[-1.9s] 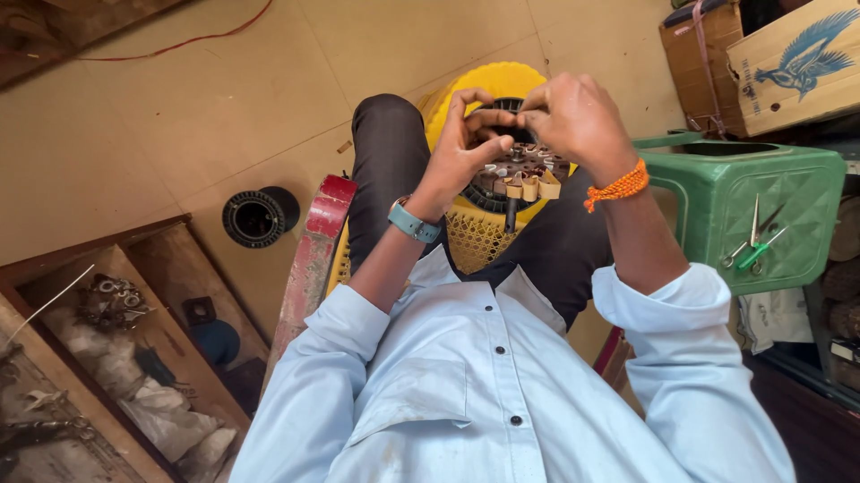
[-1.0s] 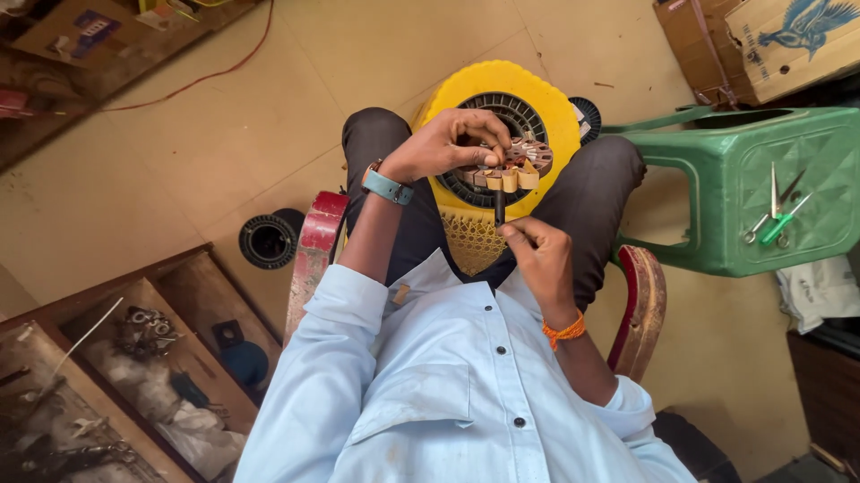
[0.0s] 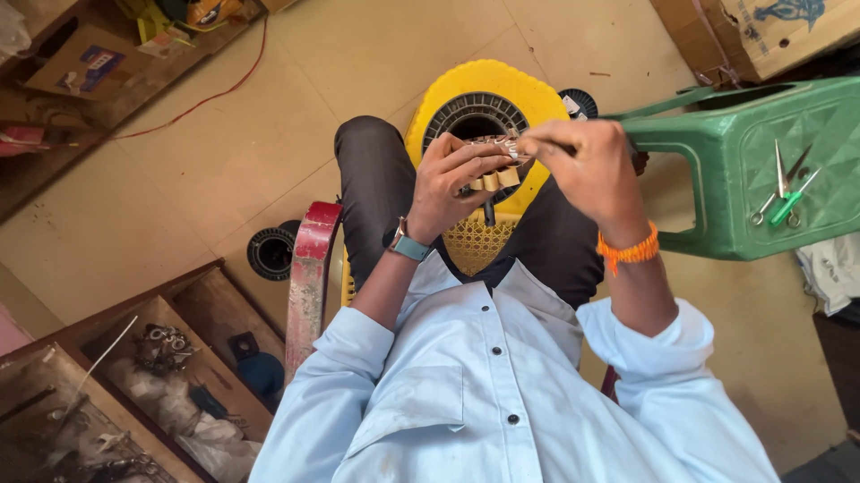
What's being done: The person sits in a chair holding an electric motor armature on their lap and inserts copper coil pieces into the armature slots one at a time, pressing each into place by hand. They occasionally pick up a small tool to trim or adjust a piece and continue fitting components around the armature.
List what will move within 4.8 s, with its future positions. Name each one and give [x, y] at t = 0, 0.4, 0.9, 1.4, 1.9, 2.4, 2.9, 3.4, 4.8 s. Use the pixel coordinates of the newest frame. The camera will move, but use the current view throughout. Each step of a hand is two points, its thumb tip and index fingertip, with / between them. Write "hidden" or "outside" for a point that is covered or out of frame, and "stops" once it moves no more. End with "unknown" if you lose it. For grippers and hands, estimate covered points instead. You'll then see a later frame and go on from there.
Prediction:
left hand: [493, 184]/[507, 159] [491, 195]/[504, 151] [477, 154]/[480, 111] [486, 166]/[483, 146] [499, 188]/[500, 153] [492, 192]/[495, 155] [505, 185]/[495, 154] [490, 183]/[491, 156] [490, 186]/[467, 154]
right hand: [532, 142]/[527, 136] [497, 109]/[492, 110] [507, 115]/[507, 112] [494, 213]/[494, 209] [541, 194]/[542, 192] [522, 147]/[521, 139] [522, 147]/[524, 142] [500, 138]/[502, 133] [556, 213]/[569, 182]

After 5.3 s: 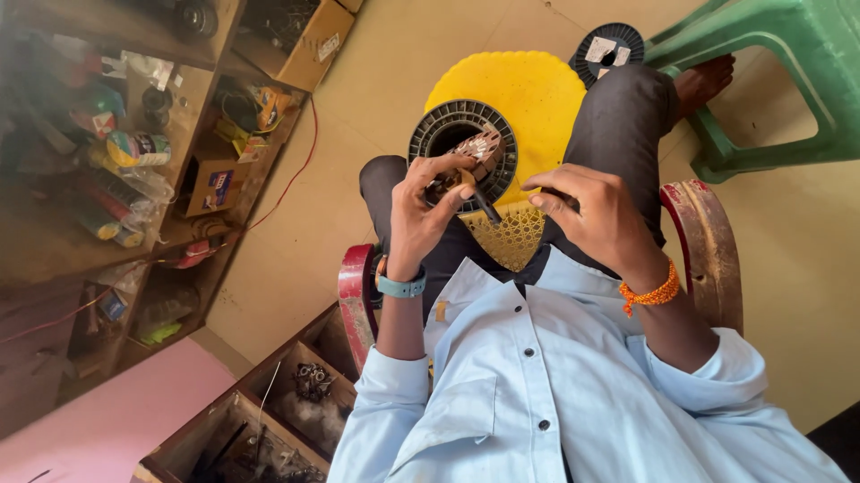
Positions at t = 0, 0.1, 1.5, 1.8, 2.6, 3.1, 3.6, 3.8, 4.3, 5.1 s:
left hand: [476, 188]/[469, 161] [474, 186]/[466, 161] [473, 176]/[465, 146] [470, 208]/[443, 165] [478, 206]/[463, 176] [469, 198]/[451, 176] [477, 203]/[440, 169] [481, 199]/[435, 171] [485, 200]/[442, 169] [486, 201]/[444, 172]
right hand: [533, 199]/[533, 184] [522, 198]/[523, 186] [484, 173]/[488, 168] [490, 191]/[495, 168] [541, 206]/[528, 200] [486, 187]/[479, 164] [491, 207]/[486, 182] [498, 201]/[500, 177] [512, 185]/[513, 179] [508, 182]/[516, 175]

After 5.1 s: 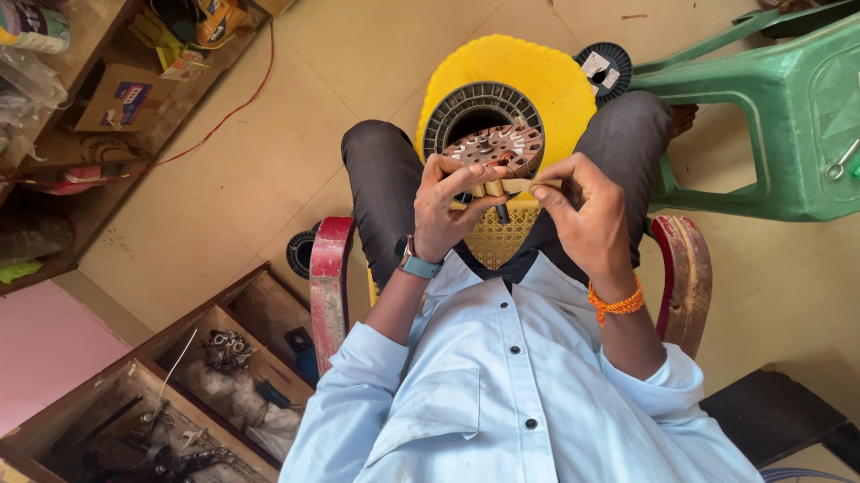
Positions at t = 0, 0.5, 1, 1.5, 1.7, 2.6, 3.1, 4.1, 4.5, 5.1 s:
right hand: [534, 185]/[543, 180] [526, 200]/[532, 173] [520, 201]/[529, 191] [521, 184]/[530, 181] [515, 181]/[527, 180] [499, 184]/[514, 184] [495, 176]/[512, 184] [520, 184]/[524, 176] [532, 192]/[539, 185] [515, 174]/[523, 171]

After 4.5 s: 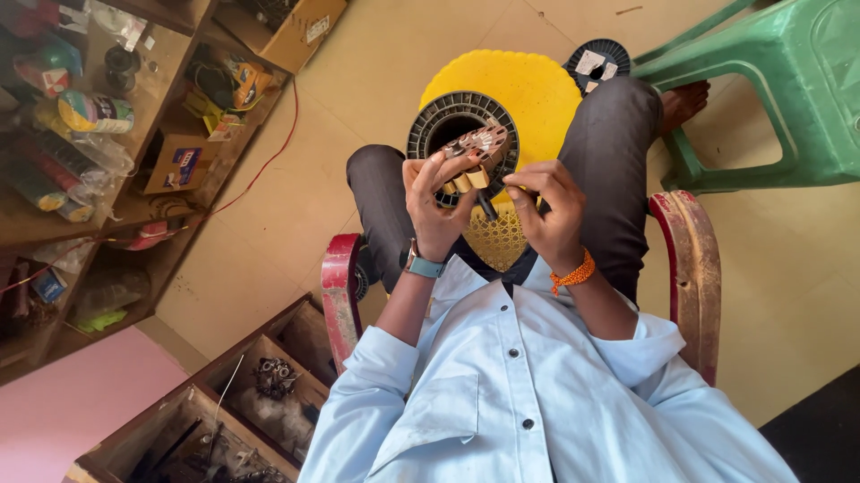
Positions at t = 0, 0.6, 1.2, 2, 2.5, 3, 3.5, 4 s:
left hand: [476, 183]/[441, 151] [488, 202]/[443, 163] [485, 187]/[420, 149] [485, 184]/[420, 124] [486, 185]/[418, 126] [489, 189]/[420, 139] [486, 188]/[413, 151] [485, 189]/[423, 155]
right hand: [507, 184]/[512, 175] [486, 168]/[497, 165] [494, 174]/[499, 166] [501, 178]/[506, 176] [497, 176]/[511, 176] [518, 181]/[517, 190] [519, 180]/[502, 196] [510, 187]/[500, 205]

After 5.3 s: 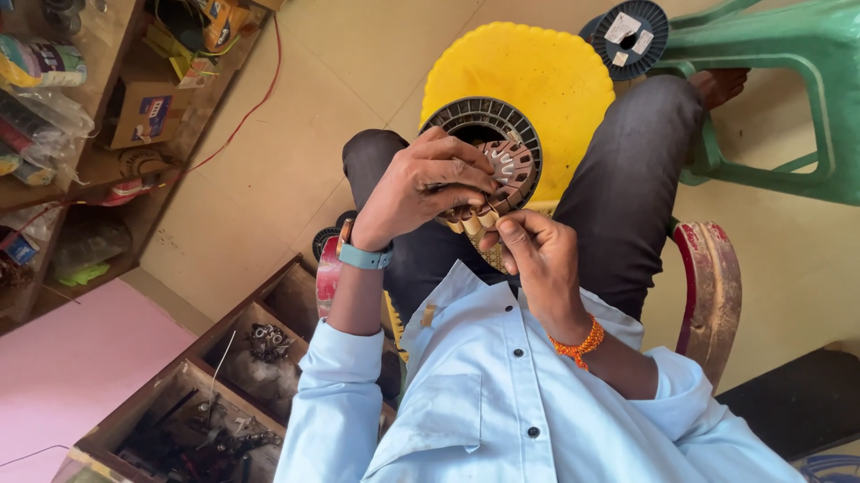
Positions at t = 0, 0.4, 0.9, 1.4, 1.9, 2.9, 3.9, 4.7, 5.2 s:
left hand: [479, 205]/[489, 185] [474, 198]/[485, 183] [470, 189]/[487, 177] [458, 194]/[483, 182] [457, 196]/[483, 185] [502, 234]/[491, 185] [491, 216]/[481, 179] [478, 201]/[451, 134] [475, 171]/[536, 119]
right hand: [504, 220]/[490, 230] [500, 218]/[490, 230] [506, 219]/[500, 234] [517, 222]/[523, 217] [493, 219]/[492, 197] [513, 192]/[519, 168] [521, 218]/[544, 188] [493, 215]/[506, 197] [484, 221]/[480, 189]

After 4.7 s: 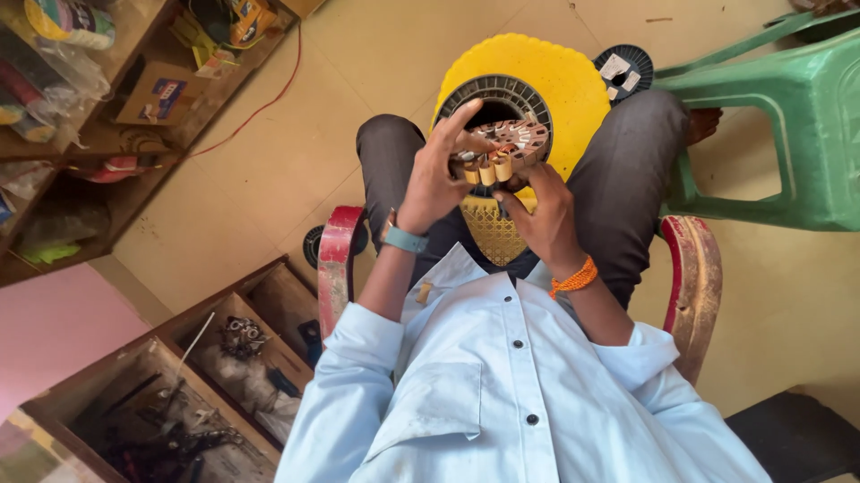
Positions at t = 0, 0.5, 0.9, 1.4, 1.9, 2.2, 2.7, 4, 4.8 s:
left hand: [487, 176]/[474, 98] [488, 145]/[551, 91] [490, 154]/[522, 71] [483, 166]/[498, 96] [491, 186]/[487, 177] [469, 205]/[464, 194] [500, 171]/[497, 164] [492, 167]/[495, 162] [494, 84]/[480, 0]
right hand: [498, 194]/[512, 177] [491, 195]/[490, 165] [510, 225]/[515, 202] [577, 226]/[587, 192] [545, 218]/[537, 193] [506, 195]/[509, 157] [536, 211]/[530, 213] [549, 102]/[546, 112] [511, 20]/[508, 26]

